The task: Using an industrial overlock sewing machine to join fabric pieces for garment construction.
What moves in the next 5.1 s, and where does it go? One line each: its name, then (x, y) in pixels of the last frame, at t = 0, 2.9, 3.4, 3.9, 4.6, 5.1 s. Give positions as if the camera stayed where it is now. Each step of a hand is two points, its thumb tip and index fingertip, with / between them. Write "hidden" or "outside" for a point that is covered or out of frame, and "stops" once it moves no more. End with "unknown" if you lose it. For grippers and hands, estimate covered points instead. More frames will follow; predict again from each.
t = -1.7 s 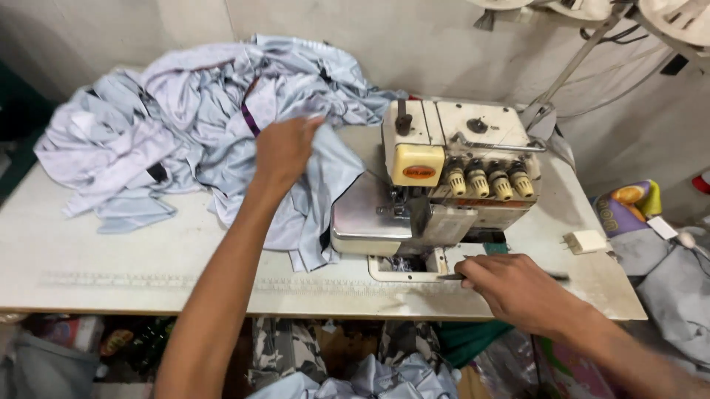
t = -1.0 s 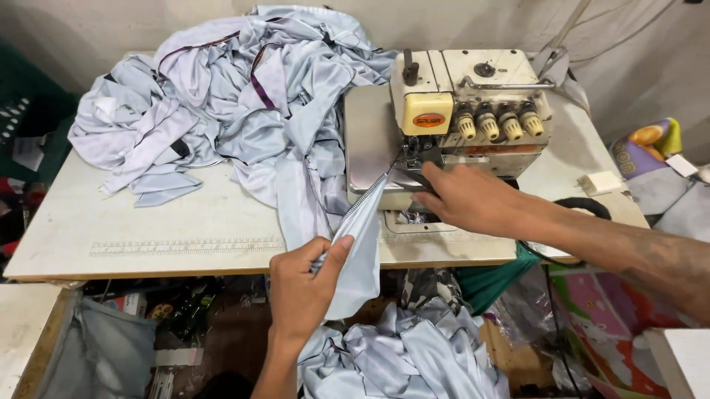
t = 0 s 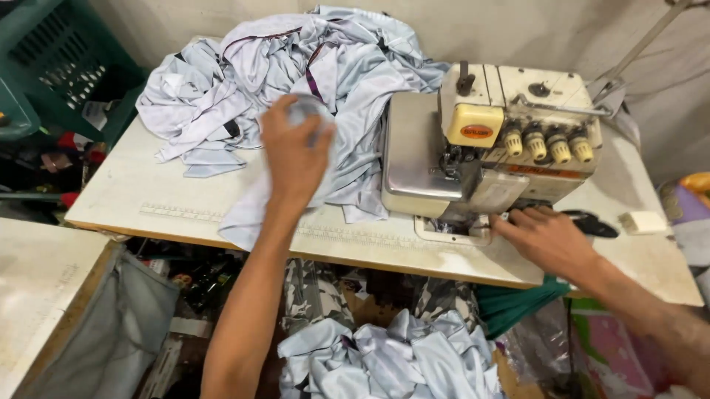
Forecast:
black tailor scissors: (571, 222) (547, 220) stops
light blue jersey with black logo panel: hidden hidden outside (709, 365) (396, 187) (200, 293)

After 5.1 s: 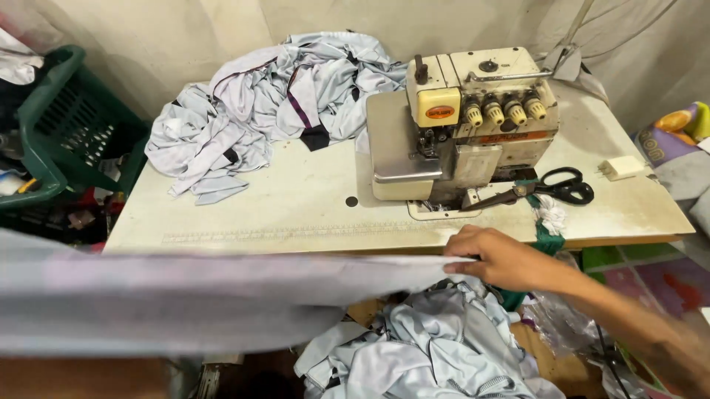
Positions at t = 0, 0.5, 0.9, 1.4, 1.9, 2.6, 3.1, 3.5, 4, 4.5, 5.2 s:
light blue jersey with black logo panel: (222, 299) (315, 186) (315, 171) (346, 199) (331, 164) (323, 176) (324, 174) (329, 171) (327, 186) (328, 183) (363, 192)
right hand: (451, 268)/(448, 271) (479, 181)/(479, 172) (421, 206)/(420, 213) (429, 199)/(423, 203) (433, 182)/(431, 180) (439, 162)/(440, 161) (438, 149)/(442, 155) (438, 166)/(446, 166) (436, 205)/(438, 210) (434, 202)/(439, 209) (432, 222)/(439, 230)

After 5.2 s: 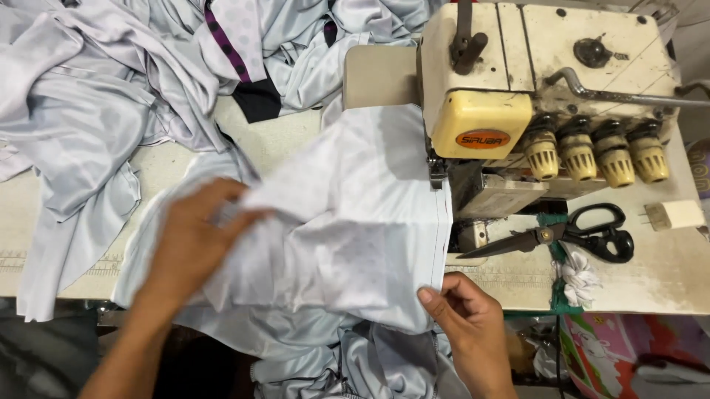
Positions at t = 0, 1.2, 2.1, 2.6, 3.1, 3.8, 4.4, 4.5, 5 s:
black tailor scissors: (552, 234) (552, 234) (584, 241) (478, 308) (423, 313) (476, 276) (564, 232) (547, 227) (547, 227)
light blue jersey with black logo panel: (322, 233) (321, 227) (306, 288) (259, 281) (265, 285) (283, 266) (254, 259) (248, 242) (274, 224)
left hand: (272, 213)/(258, 204) (413, 116)/(425, 93) (348, 207)/(330, 188) (349, 351)/(315, 379) (369, 395)/outside (246, 335)/(217, 310) outside/(35, 309) (27, 240)/(42, 254) (447, 253)/(434, 246)
right hand: (422, 292)/(429, 305) (430, 259)/(435, 267) (497, 277)/(504, 257) (470, 346)/(507, 354) (415, 354)/(446, 336) (494, 291)/(464, 286) (491, 265)/(504, 238) (471, 268)/(487, 240) (425, 281)/(421, 287)

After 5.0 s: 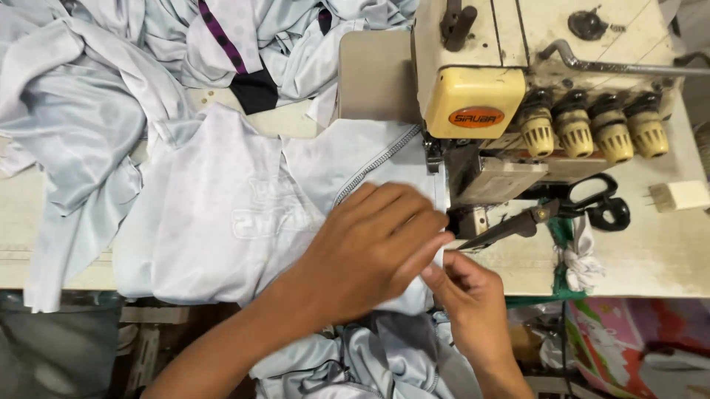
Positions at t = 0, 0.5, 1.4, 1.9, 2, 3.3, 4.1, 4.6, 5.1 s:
light blue jersey with black logo panel: (272, 211) (270, 195) (317, 183) (344, 201) (285, 198) (325, 199) (273, 177) (296, 164) (286, 165)
left hand: (441, 233)/(429, 226) (425, 171)/(417, 136) (341, 208)/(309, 138) (361, 198)/(369, 153) (411, 198)/(413, 182) (413, 99)/(410, 78) (364, 154)/(395, 134) (412, 209)/(406, 196) (392, 205)/(404, 181)
right hand: (424, 266)/(419, 272) (429, 278)/(427, 285) (430, 244)/(423, 248) (421, 251)/(414, 256) (426, 254)/(419, 256) (453, 239)/(442, 225) (453, 240)/(461, 216) (449, 233)/(452, 216) (436, 222)/(441, 191)

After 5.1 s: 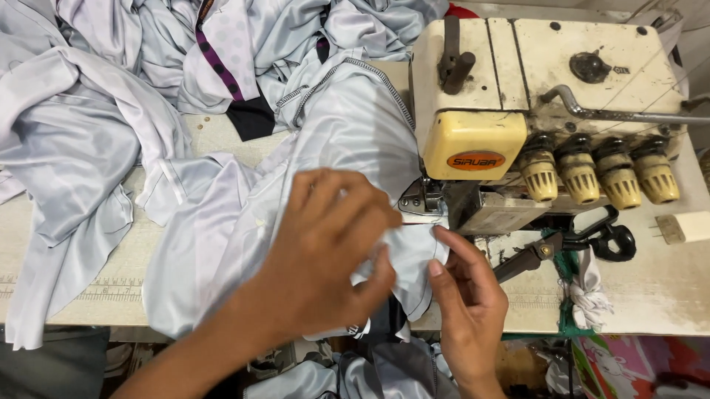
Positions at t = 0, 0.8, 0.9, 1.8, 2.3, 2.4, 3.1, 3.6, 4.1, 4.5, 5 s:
light blue jersey with black logo panel: (277, 205) (282, 205) (282, 202) (295, 207) (321, 231) (320, 237) (283, 226) (314, 266) (319, 277) (330, 157) (341, 275)
left hand: (385, 253)/(398, 229) (404, 206)/(408, 197) (400, 201)/(404, 193) (427, 228)/(422, 214) (347, 247)/(329, 189) (317, 227)/(317, 186) (423, 228)/(415, 199) (408, 167)/(384, 139) (399, 209)/(386, 186) (396, 201)/(369, 205) (398, 240)/(386, 208)
right hand: (433, 265)/(439, 231) (445, 231)/(458, 209) (443, 226)/(455, 208) (434, 281)/(439, 261) (425, 282)/(422, 278) (423, 283)/(419, 279) (442, 294)/(432, 287) (447, 274)/(446, 251) (436, 287)/(442, 262) (429, 283)/(417, 268) (452, 292)/(468, 270)

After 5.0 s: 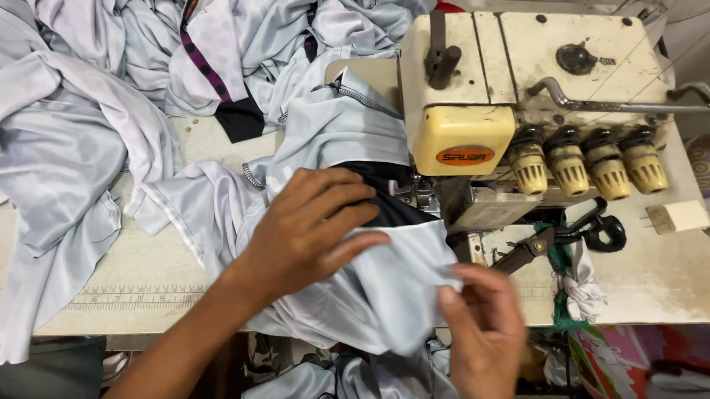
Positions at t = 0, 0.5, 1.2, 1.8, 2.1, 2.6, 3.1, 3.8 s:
light blue jersey with black logo panel: (333, 277) (289, 223) (283, 202) (278, 187) (321, 279) (331, 235) (348, 240) (321, 257)
left hand: (390, 240)/(377, 209) (418, 242)/(412, 225) (407, 229)/(408, 201) (400, 213)/(400, 184) (396, 209)/(398, 180) (359, 189)/(322, 142) (347, 193)/(346, 168) (401, 181)/(393, 148)
right hand: (445, 292)/(460, 269) (441, 289)/(440, 260) (430, 256)/(441, 223) (427, 248)/(424, 223) (422, 272)/(417, 257) (415, 273)/(406, 258) (422, 312)/(418, 289) (434, 283)/(438, 260)

